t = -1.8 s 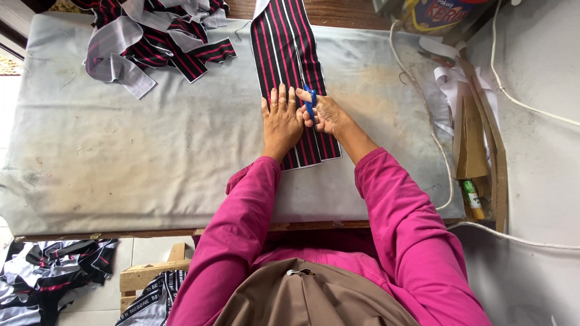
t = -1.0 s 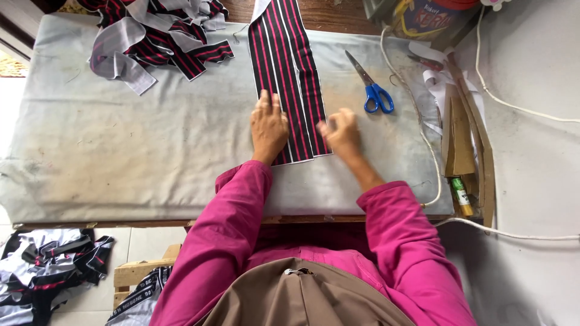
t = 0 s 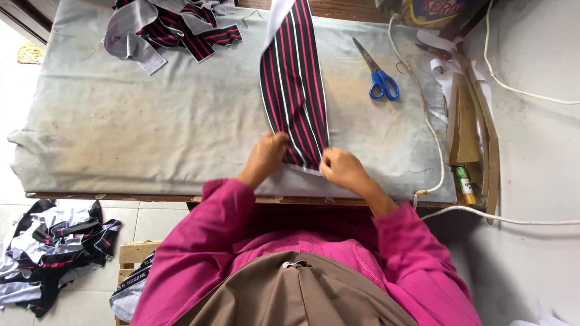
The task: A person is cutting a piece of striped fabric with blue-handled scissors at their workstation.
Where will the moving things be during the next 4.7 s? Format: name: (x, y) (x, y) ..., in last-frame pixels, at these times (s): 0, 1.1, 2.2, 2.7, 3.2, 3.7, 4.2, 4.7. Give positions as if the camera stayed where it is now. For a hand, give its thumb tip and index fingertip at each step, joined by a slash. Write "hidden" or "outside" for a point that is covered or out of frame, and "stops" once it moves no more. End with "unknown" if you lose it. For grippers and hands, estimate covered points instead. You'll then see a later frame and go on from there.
wide black, pink and white striped fabric: (295, 91) (304, 122) (294, 126) (294, 113) (295, 118) (296, 124) (295, 129) (301, 127)
left hand: (285, 147)/(288, 140) (302, 49)/(295, 45) (302, 85)/(304, 66) (336, 159)/(329, 133) (335, 163)/(330, 137) (333, 163)/(329, 139) (333, 165)/(331, 139) (338, 168)/(336, 144)
right hand: (321, 164)/(327, 165) (343, 123)/(346, 129) (346, 129)/(348, 135) (369, 201)/(364, 212) (341, 220)/(347, 223) (321, 225)/(323, 225) (320, 226)/(321, 231) (341, 258)/(349, 251)

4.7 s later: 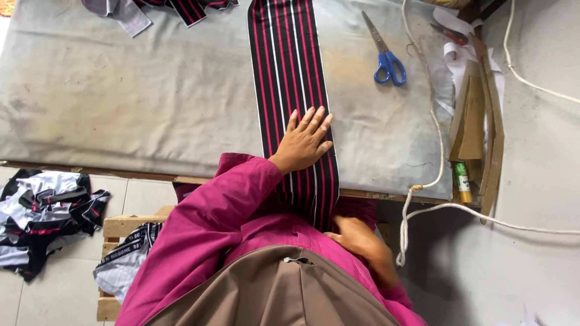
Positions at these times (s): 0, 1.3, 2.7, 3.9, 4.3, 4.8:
blue-handled scissors: (385, 53) (386, 130) (337, 164) (331, 146) (328, 136) (325, 125)
wide black, pink and white striped fabric: (295, 95) (311, 104) (314, 117) stops
left hand: (332, 143)/(332, 116) (310, 112)/(307, 90) stops
right hand: (327, 236)/(336, 229) (390, 149)/(383, 148) (336, 169)/(330, 186) (326, 152)/(324, 167) (324, 141)/(322, 159) (320, 130)/(318, 147)

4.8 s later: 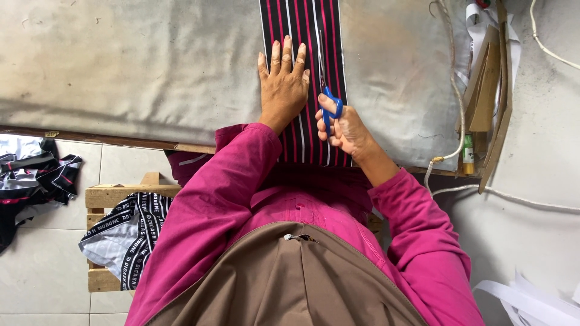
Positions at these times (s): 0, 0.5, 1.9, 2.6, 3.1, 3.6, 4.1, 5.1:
blue-handled scissors: (326, 90) (326, 76) (326, 47) (378, 36) (414, 17) stops
wide black, pink and white striped fabric: (310, 77) (310, 76) (310, 79) (311, 72) (307, 67) (306, 84) (307, 102) (295, 58)
left hand: (306, 71)/(303, 44) (306, 72)/(303, 45) (306, 72)/(303, 44) (305, 70)/(298, 41) (288, 65)/(278, 58) (296, 115)/(288, 108) (282, 166)/(273, 165) (269, 93)/(269, 84)
right hand: (320, 95)/(316, 115) (316, 79)/(315, 101) (314, 42)/(314, 68) (373, 43)/(369, 48) (339, 89)/(345, 93) (328, 152)/(334, 148) (337, 179)/(333, 176) outside

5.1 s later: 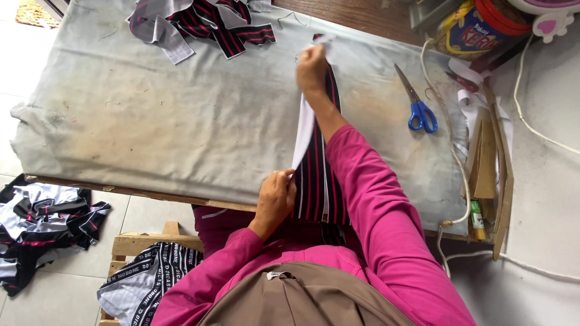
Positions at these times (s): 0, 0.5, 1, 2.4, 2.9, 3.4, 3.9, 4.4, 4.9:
blue-handled scissors: (417, 104) (417, 104) (417, 104) (423, 95) (400, 156) (358, 247) (343, 230) (343, 221) (340, 217)
wide black, pink and white striped fabric: (314, 149) (305, 123) (311, 133) (318, 136) (322, 143) (324, 153) stops
left hand: (292, 181)/(293, 175) (287, 176)/(286, 165) (298, 189)/(286, 167) (323, 139)/(321, 117) (318, 125)/(312, 105) stops
right hand: (308, 51)/(308, 54) (324, 57)/(332, 53) (357, 155)/(362, 155) (419, 105)/(432, 99) (406, 170)/(397, 168) (369, 254)/(362, 257) (349, 236)/(349, 244) (346, 225)/(341, 234) (338, 221)/(338, 229)

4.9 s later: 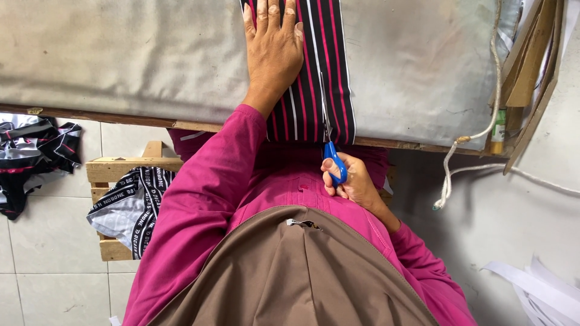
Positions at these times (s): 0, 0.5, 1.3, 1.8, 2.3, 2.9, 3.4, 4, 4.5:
blue-handled scissors: (330, 143) (324, 127) (319, 101) (320, 93) (314, 80) (309, 62) (310, 47) (308, 24) (306, 4)
wide black, pink and white striped fabric: (305, 68) (302, 65) (300, 56) (301, 53) (297, 52) (296, 48) (293, 39) (293, 32) (291, 31)
right hand: (325, 161)/(325, 170) (325, 137)/(319, 152) (323, 108)/(316, 128) (323, 99)/(316, 121) (312, 89)/(313, 106) (305, 67)/(308, 87) (303, 53)/(307, 74) (299, 29)/(305, 54) (295, 12)/(304, 37)

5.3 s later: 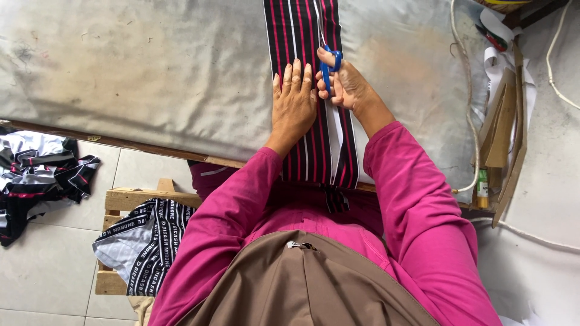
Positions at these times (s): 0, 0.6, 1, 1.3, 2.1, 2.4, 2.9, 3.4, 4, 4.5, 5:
blue-handled scissors: (326, 53) (326, 29) (331, 26) (335, 7) outside (368, 6) (423, 48) (423, 48) (423, 48) (423, 48) (370, 4)
wide black, pink and white striped fabric: (308, 91) (307, 78) (307, 79) (308, 86) (309, 87) (302, 89) (292, 89) (290, 86) (292, 90) stops
narrow striped fabric strip: hidden hidden hidden hidden (341, 98) (341, 98) (330, 98) (350, 53) (346, 61) (332, 90) outside
left hand: (315, 90)/(308, 66) (314, 92)/(308, 66) (313, 95)/(308, 67) (313, 96)/(308, 68) (337, 120)/(309, 72) (336, 119)/(308, 72) (309, 86)/(304, 63) (310, 83)/(304, 62) (309, 83)/(303, 60) (310, 83)/(306, 60) (288, 80)/(279, 53)
right hand: (318, 48)/(317, 76) (317, 36)/(316, 65) (314, 36)/(315, 61) (312, 28)/(313, 54) (309, 11)/(312, 39) (315, 21)/(320, 41) (323, 88)/(327, 81) (353, 51)/(358, 62) (364, 56)/(371, 38) (339, 93)/(327, 80) (326, 30)/(339, 7)

